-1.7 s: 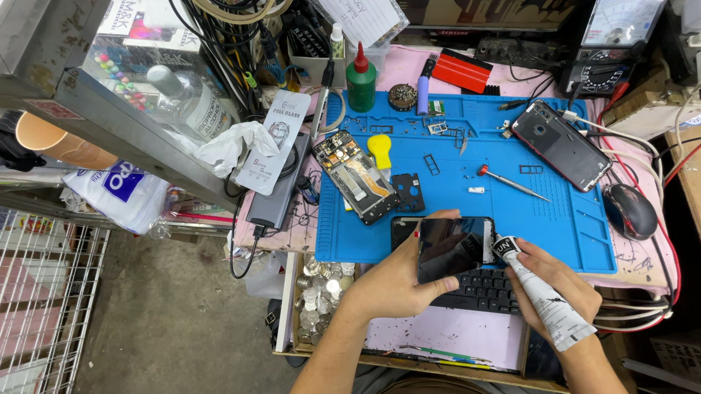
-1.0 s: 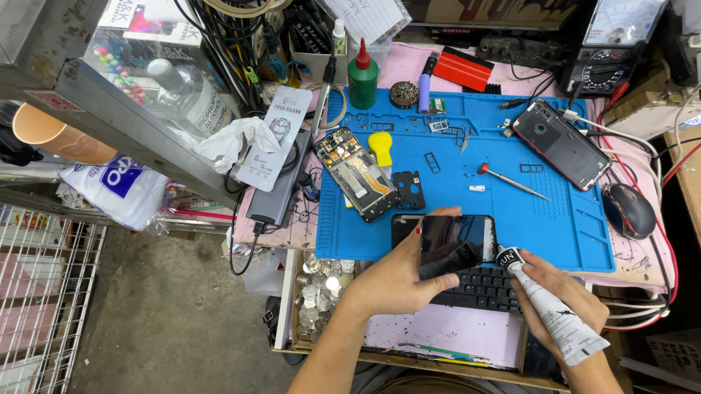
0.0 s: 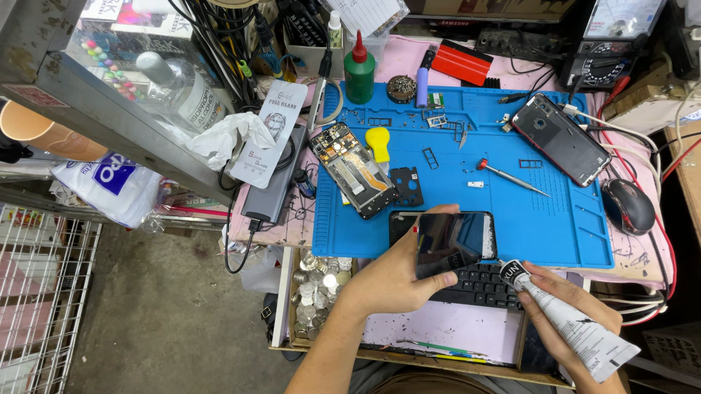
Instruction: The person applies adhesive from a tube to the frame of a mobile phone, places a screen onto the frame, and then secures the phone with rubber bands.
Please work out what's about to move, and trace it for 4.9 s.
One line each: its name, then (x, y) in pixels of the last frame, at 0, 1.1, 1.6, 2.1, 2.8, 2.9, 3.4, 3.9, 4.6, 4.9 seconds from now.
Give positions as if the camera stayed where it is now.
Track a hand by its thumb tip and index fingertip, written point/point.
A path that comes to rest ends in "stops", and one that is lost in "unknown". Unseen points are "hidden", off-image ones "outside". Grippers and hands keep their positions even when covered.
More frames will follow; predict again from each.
white and black adhesive tube: (571, 323) (611, 296) (628, 283) (611, 255) (600, 225) (613, 223) (601, 225) (612, 239) stops
black phone screen: (449, 243) (451, 249) (463, 248) (498, 248) (573, 236) (575, 233) (577, 237) (570, 240) stops
left hand: (455, 281)/(452, 209) (457, 287)/(456, 221) (474, 289)/(471, 217) (513, 295)/(502, 209) (573, 290)/(588, 198) (572, 289)/(586, 196) (576, 288)/(592, 200) (575, 293)/(595, 204) (400, 293)/(386, 230) (408, 287)/(396, 228)
right hand: (522, 294)/(532, 278) (563, 286)/(571, 262) (651, 304)/(599, 261) (612, 260)/(609, 252) (591, 238)/(658, 204) (598, 240)/(672, 202) (595, 257)/(638, 223) (526, 288)/(558, 204) (521, 279)/(543, 206) (524, 281)/(546, 207)

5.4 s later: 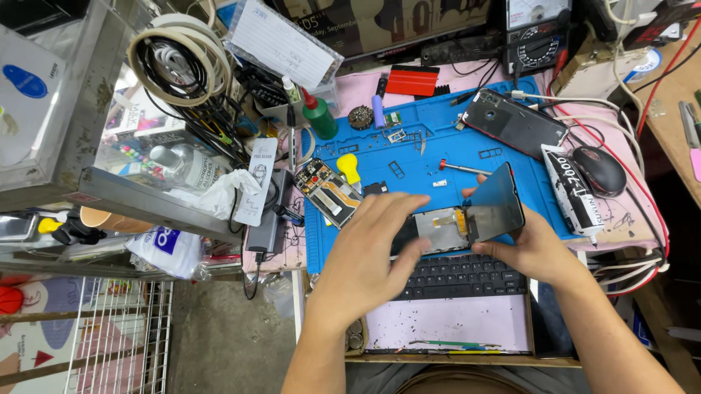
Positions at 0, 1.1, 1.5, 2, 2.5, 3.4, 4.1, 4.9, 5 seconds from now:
black phone screen: (495, 206) (476, 207) (459, 220) (460, 216) (454, 219) (442, 223) (435, 226) (429, 231) (429, 231)
left hand: (417, 245)/(417, 205) (473, 245)/(474, 194) (444, 246)/(447, 194) (453, 244)/(456, 183) (448, 245)/(451, 184) (429, 252)/(430, 188) (421, 254)/(421, 195) (410, 260)/(407, 211) (410, 261)/(406, 212)
right hand: (473, 251)/(471, 194) (467, 251)/(465, 188) (491, 242)/(484, 201) (503, 255)/(476, 225) (503, 256)/(476, 226) (501, 255)/(478, 227) (499, 254)/(476, 227) (492, 254)/(471, 228) (490, 254)/(471, 228)

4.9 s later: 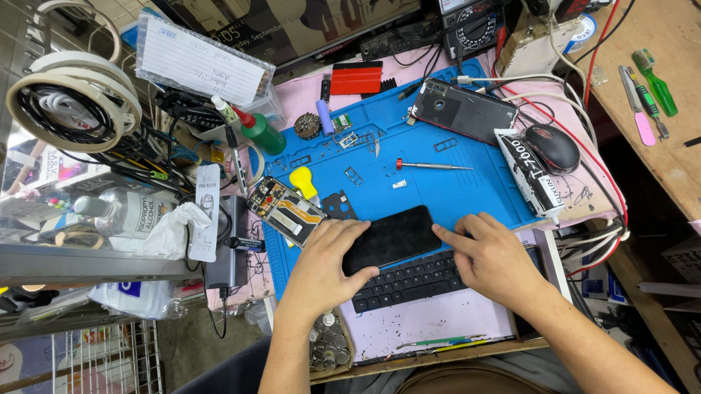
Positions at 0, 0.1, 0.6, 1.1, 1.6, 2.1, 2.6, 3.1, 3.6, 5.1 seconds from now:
white and black adhesive tube: (529, 171) (529, 171) (529, 171) (529, 171) (529, 171) (529, 171) (529, 171) (529, 171) (529, 171) (521, 194)
black phone screen: (391, 240) (391, 239) (391, 240) (403, 237) (400, 250) (416, 278) (412, 291) (424, 328) (400, 264) (399, 243)
black phone frame: (391, 242) (391, 242) (391, 242) (403, 240) (400, 251) (415, 277) (411, 293) (423, 330) (400, 265) (399, 243)
small white tube cap: (399, 184) (399, 184) (399, 184) (399, 184) (399, 184) (399, 184) (399, 184) (399, 184) (399, 184) (467, 252)
left hand: (376, 273)/(365, 222) (376, 273)/(365, 222) (380, 276)/(365, 221) (389, 275)/(374, 223) (388, 293)/(353, 228) (373, 288)/(367, 270) (390, 302)/(378, 282) (399, 317)/(394, 302) (374, 236)/(360, 222) (477, 263)/(464, 245)
right hand: (460, 251)/(434, 227) (457, 251)/(434, 228) (431, 240)/(437, 230) (432, 237)/(439, 214) (440, 247)/(432, 228) (456, 291)/(442, 262) (442, 292)/(429, 279) (440, 313)/(430, 299) (499, 220)/(515, 192) (533, 204)/(496, 184)

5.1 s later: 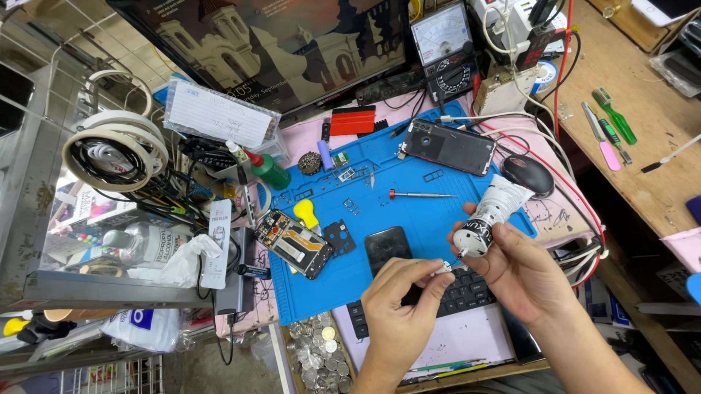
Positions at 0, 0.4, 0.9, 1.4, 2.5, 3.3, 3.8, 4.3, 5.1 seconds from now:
white and black adhesive tube: (491, 217) (489, 218) (497, 224) (504, 237) (497, 214) (514, 203) stops
black phone screen: (389, 254) (389, 254) (389, 254) (389, 254) (389, 254) (427, 298) (428, 347) (432, 355) (432, 364)
black phone frame: (389, 254) (389, 254) (389, 254) (389, 254) (389, 254) (427, 298) (428, 347) (432, 355) (432, 364)
small white tube cap: (444, 268) (439, 269) (441, 269) (458, 294) hidden (555, 244) stops
left hand: (452, 277)/(440, 262) (448, 279)/(435, 263) (444, 288)/(442, 276) (451, 294)/(454, 303) (423, 313)/(406, 305) (423, 331)/(423, 324) (416, 337)/(410, 315) (432, 361)/(425, 343) (421, 367)/(423, 354)
right hand: (501, 225)/(470, 209) (497, 229)/(467, 212) (478, 252)/(475, 218) (490, 267)/(487, 237) (495, 252)/(511, 208) (453, 282)/(438, 262) (459, 337)/(448, 321) (455, 356)/(442, 334) (479, 382)/(469, 357)

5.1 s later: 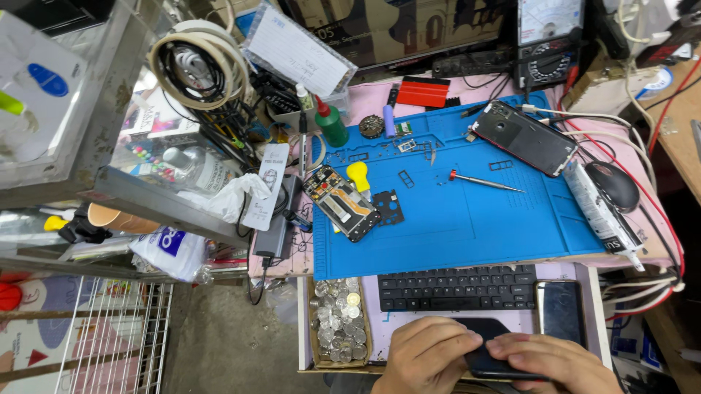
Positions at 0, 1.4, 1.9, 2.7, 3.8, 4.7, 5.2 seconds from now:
black phone screen: (493, 348) (505, 333) (505, 359) (508, 354) (524, 353) (511, 351) (486, 313)
black phone frame: (493, 348) (505, 333) (505, 359) (508, 354) (524, 353) (511, 351) (486, 313)
left hand: (464, 350)/(474, 337) (484, 342)/(486, 316) (490, 361)/(457, 326) (421, 304)/(415, 301) (439, 318)/(433, 332) (502, 344)/(473, 363) (464, 278)/(445, 312)
right hand: (518, 381)/(514, 354) (511, 348)/(508, 323) (515, 342)/(509, 320) (518, 347)/(515, 322) (531, 357)/(524, 332) (514, 305)/(498, 292) (491, 329)/(469, 318)

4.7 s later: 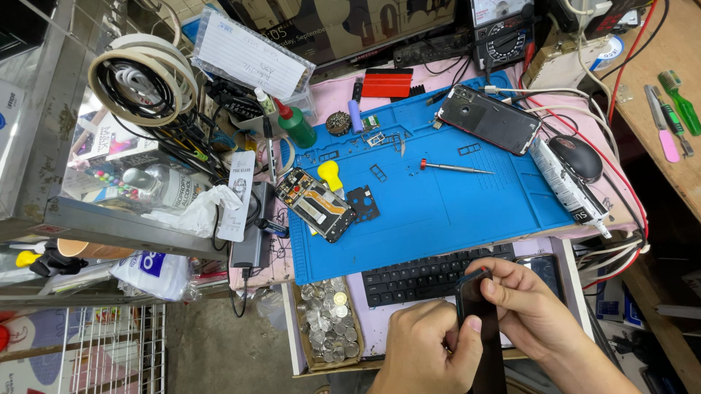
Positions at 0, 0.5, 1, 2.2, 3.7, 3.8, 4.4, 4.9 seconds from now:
black phone screen: (480, 331) (455, 297) (473, 262) (462, 261) (465, 253) (464, 254) (491, 250) (491, 248)
black phone frame: (480, 331) (455, 297) (473, 262) (462, 261) (465, 253) (464, 254) (491, 250) (491, 248)
left hand: (475, 324)/(449, 346) (434, 264)/(420, 300) (464, 315)/(442, 346) (415, 299)/(421, 317) (415, 290)/(420, 298) (425, 296)/(425, 309) (445, 305)/(440, 318) (454, 326)/(432, 328)
right hand: (486, 283)/(471, 272) (467, 310)/(446, 302) (481, 279)/(467, 272) (470, 292)/(460, 275) (465, 286)/(456, 272) (465, 288)/(456, 273) (479, 300)/(471, 272) (492, 296)/(476, 273)

